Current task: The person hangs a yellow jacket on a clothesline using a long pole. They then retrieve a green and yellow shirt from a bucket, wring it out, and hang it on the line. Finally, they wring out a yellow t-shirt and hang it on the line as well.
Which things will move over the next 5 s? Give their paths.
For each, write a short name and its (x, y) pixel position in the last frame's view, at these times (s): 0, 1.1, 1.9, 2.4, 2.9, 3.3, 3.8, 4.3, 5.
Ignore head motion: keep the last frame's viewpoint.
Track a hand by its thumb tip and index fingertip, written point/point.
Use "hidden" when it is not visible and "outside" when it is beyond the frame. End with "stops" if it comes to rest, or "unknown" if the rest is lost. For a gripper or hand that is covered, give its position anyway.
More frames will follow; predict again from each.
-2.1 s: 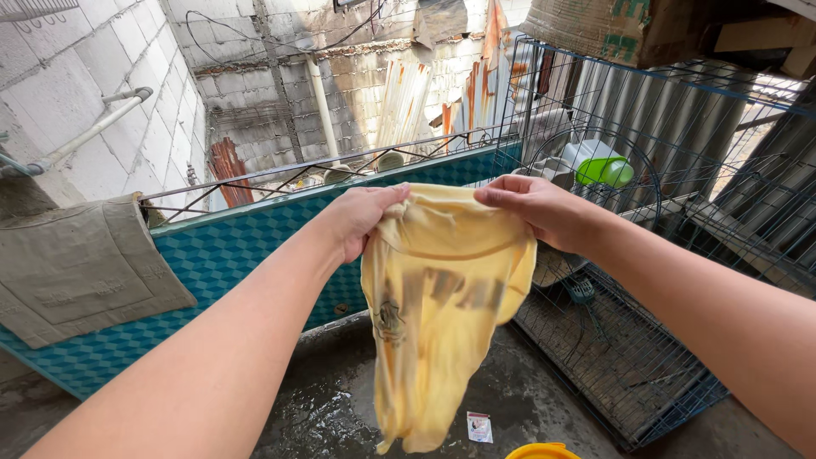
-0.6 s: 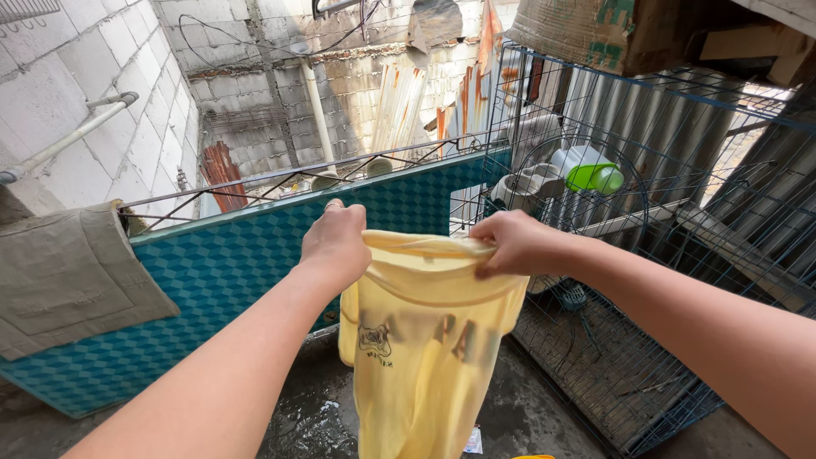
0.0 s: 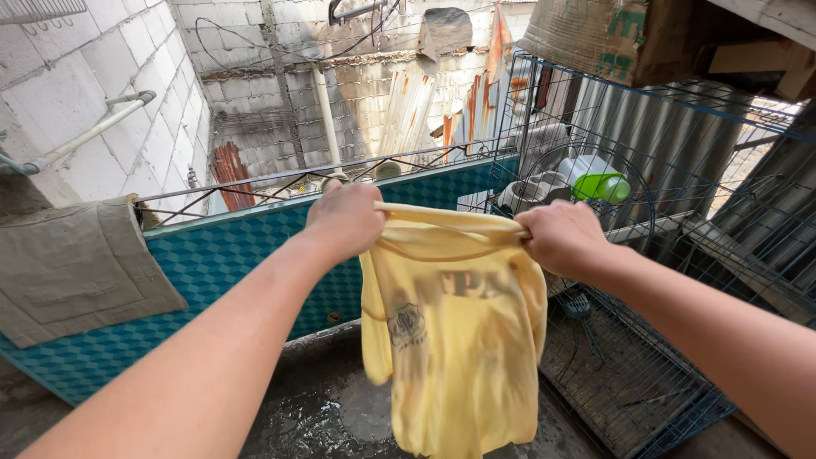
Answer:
yellow t-shirt: (456, 325) (460, 359) (397, 282) (362, 216) (367, 208) (348, 215) (351, 221) (351, 239) (314, 276)
purple wire hanger: hidden hidden hidden hidden (395, 0) outside (467, 83) (447, 139) (410, 158)
left hand: (379, 214)/(381, 213) (380, 249)/(379, 242) (390, 182)/(395, 186) (363, 130)/(368, 135) (352, 131)/(356, 133) (345, 141)/(349, 142) (341, 147)/(347, 151) (323, 158)/(334, 164) (316, 193)/(309, 188)
right hand: (530, 235)/(527, 245) (506, 271)/(506, 276) (467, 217)/(470, 218) (432, 73)/(430, 78) (394, 18)/(404, 18) (420, 17)/(411, 20) (474, 75)/(464, 78) (495, 115)/(488, 124) (521, 124)/(514, 138)

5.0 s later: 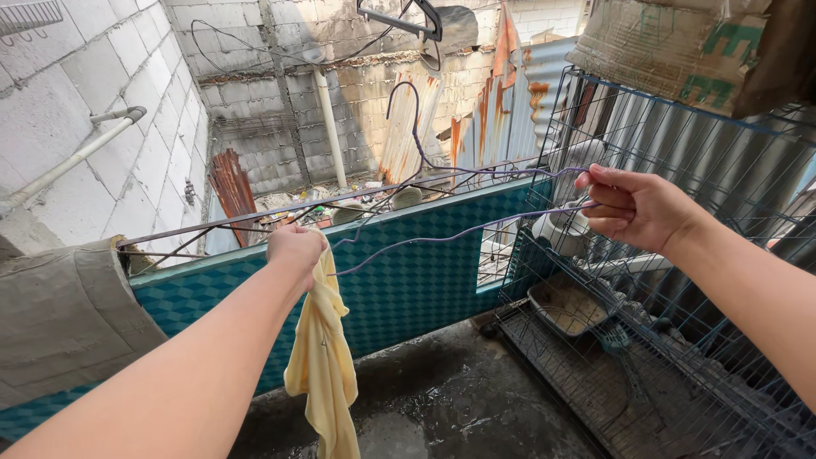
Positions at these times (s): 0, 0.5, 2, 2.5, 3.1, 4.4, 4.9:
yellow t-shirt: (323, 351) (336, 342) (392, 278) (417, 300) (402, 326) (412, 323) (373, 324)
purple wire hanger: (446, 204) (435, 209) (504, 302) (522, 257) (537, 239) (489, 248) (413, 208)
left hand: (323, 244)/(314, 236) (292, 243)/(289, 239) (417, 180)/(420, 149) (299, 241)/(316, 232) (346, 225)/(354, 223) (431, 208)/(432, 221) (394, 190)/(388, 208)
right hand: (597, 166)/(588, 184) (602, 169)/(595, 189) (433, 252)/(436, 248) (465, 213)/(469, 223) (491, 243)/(500, 242) (458, 207)/(459, 195) (467, 235)/(470, 226)

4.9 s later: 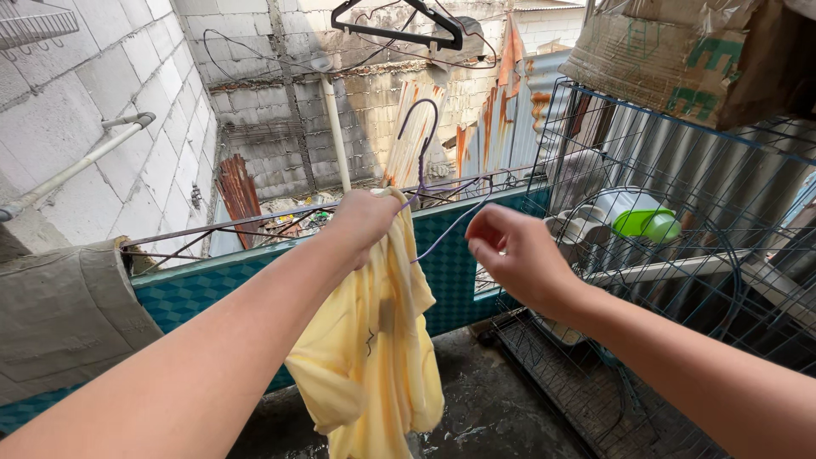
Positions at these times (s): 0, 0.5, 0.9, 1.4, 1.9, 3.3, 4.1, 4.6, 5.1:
yellow t-shirt: (376, 331) (379, 317) (382, 318) (393, 295) (407, 317) (434, 310) (474, 291) (456, 285) (500, 325)
purple wire hanger: (418, 219) (434, 183) (400, 210) (368, 194) (414, 223) (451, 224) (512, 155) (518, 155) (482, 222)
left hand: (400, 201)/(394, 218) (422, 164)/(423, 191) (383, 189)/(346, 226) (339, 168)/(315, 213) (403, 203)/(366, 238) (299, 227)/(303, 221) (359, 304)/(356, 298) (329, 301)/(304, 277) (454, 210)/(442, 199)
right hand: (469, 247)/(473, 237) (464, 335)/(435, 315) (511, 286)/(502, 275) (533, 243)/(520, 232) (513, 244)/(515, 240) (521, 228)/(514, 236) (581, 165)/(579, 170) (589, 169)/(588, 172) (548, 227)/(549, 227)

